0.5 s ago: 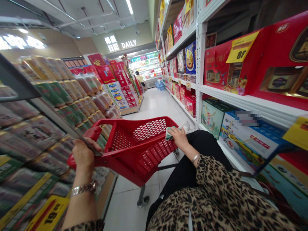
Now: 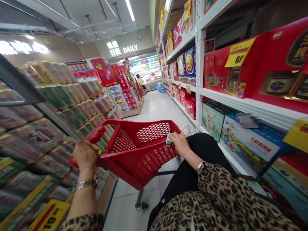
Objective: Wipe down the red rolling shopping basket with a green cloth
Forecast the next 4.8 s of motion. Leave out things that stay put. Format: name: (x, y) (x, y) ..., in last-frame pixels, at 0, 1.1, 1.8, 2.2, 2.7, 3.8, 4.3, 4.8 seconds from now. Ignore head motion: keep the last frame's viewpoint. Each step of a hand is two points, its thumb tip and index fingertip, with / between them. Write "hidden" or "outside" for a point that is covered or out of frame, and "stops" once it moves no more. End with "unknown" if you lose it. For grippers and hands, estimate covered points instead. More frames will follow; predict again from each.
red rolling shopping basket: (137, 150) (140, 148) (138, 148) (138, 149) (139, 148) hidden (144, 138) (146, 135)
green cloth: (170, 139) (138, 151) (170, 139) (171, 139) (170, 142) (169, 143) (164, 144) (149, 155)
right hand: (167, 142)/(161, 140) (136, 154)/(129, 152) (169, 144)/(160, 140) (170, 144)/(162, 139) (170, 147)/(161, 142) (169, 148)/(161, 143) (161, 148)/(155, 143) (145, 161)/(141, 158)

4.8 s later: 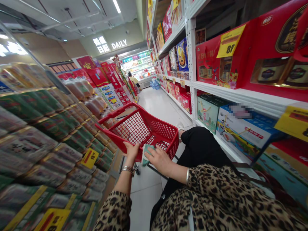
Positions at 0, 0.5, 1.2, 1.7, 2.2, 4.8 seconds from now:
red rolling shopping basket: (142, 133) (141, 134) (144, 135) (140, 138) (141, 142) (137, 153)
green cloth: (147, 153) (148, 158) (158, 149) (149, 161) (147, 170) (157, 121)
left hand: (131, 145)/(117, 143) (128, 144)/(124, 145) (127, 152)/(122, 143) (119, 157)/(112, 150) (116, 163)/(111, 159) (107, 176)/(101, 175)
right hand: (143, 159)/(139, 157) (143, 163)/(139, 162) (153, 154)/(148, 153) (143, 168)/(140, 165) (145, 172)/(137, 172) (154, 125)/(149, 126)

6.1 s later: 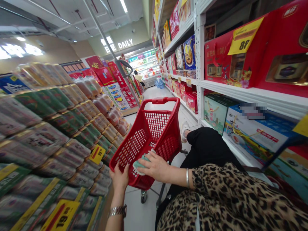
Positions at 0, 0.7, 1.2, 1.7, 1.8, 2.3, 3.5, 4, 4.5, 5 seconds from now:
green cloth: (141, 165) (164, 118) (170, 106) (167, 116) (164, 122) (154, 135) (157, 147) (156, 143) (153, 150) (153, 151)
right hand: (137, 173)/(131, 171) (161, 124)/(156, 124) (165, 111)/(161, 111) (160, 131)/(154, 128) (156, 137)/(151, 135) (148, 143)/(144, 143) (149, 159)/(142, 155) (155, 149)/(145, 149) (147, 160)/(141, 157) (150, 159)/(141, 157)

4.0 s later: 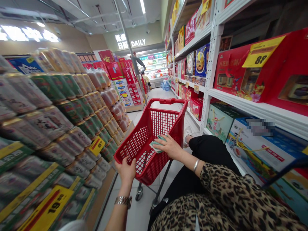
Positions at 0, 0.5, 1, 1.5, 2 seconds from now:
green cloth: (158, 144) (154, 150) (154, 151) (156, 148) (161, 141)
right hand: (156, 150)/(147, 149) (147, 160)/(141, 156) (150, 159)/(142, 156) (151, 155)/(145, 151) (155, 148)/(149, 146)

